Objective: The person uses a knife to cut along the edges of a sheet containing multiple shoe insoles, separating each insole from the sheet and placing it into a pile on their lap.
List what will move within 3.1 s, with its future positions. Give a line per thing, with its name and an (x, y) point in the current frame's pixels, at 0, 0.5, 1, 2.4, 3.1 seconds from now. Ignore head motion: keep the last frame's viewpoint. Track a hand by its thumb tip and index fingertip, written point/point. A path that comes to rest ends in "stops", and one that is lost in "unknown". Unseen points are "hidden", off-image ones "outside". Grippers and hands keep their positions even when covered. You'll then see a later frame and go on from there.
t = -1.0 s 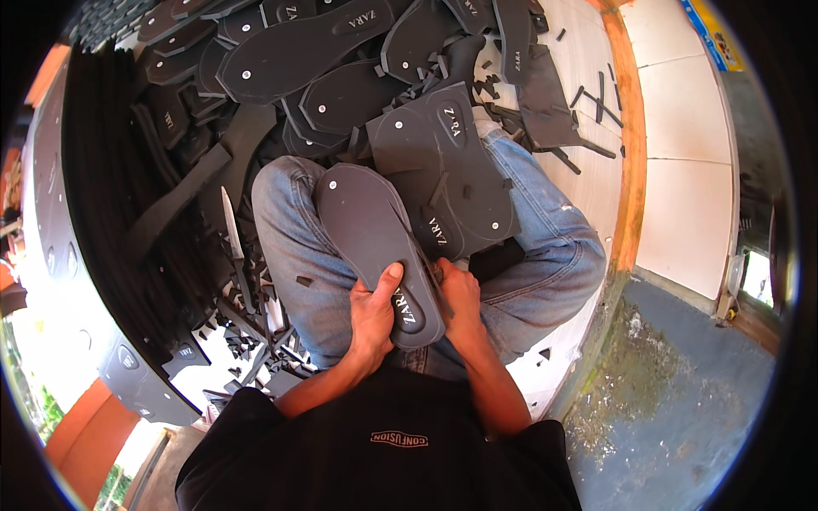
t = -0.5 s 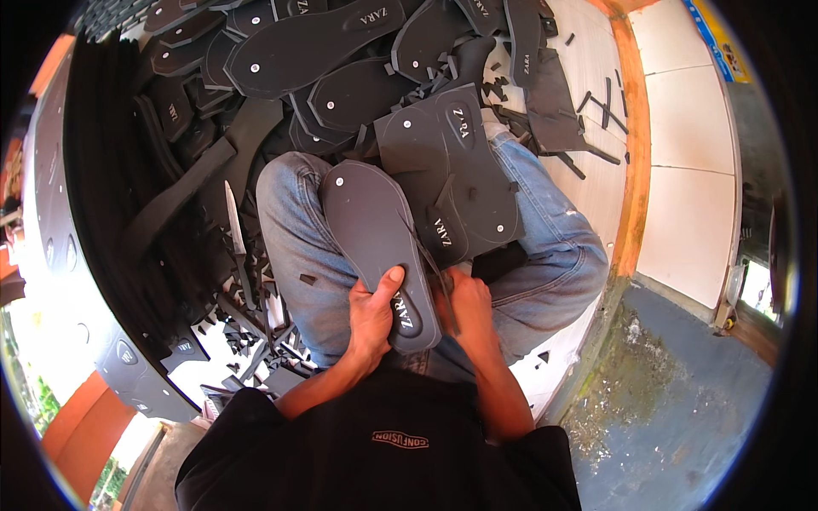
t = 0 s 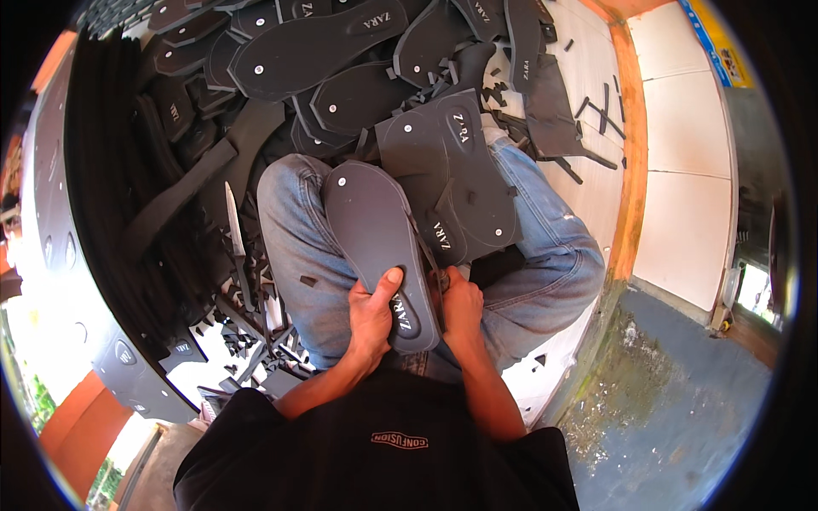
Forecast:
dark gray ZARA insole: (381, 253) (371, 256) outside (515, 67) (515, 67)
thin cutting knife: (438, 272) (404, 196) (493, 256) (487, 325) (471, 323)
dark gray sheet of ZARA insoles: (449, 178) (449, 178) (449, 178) (434, 222) (427, 222)
left hand: (394, 269)/(397, 262) (387, 282)/(390, 278) outside (420, 243)/(422, 243) (419, 244)/(420, 244)
right hand: (439, 279)/(443, 282) (407, 209)/(411, 209) (477, 251)/(476, 268) (478, 352)/(477, 346) (472, 345)/(469, 340)

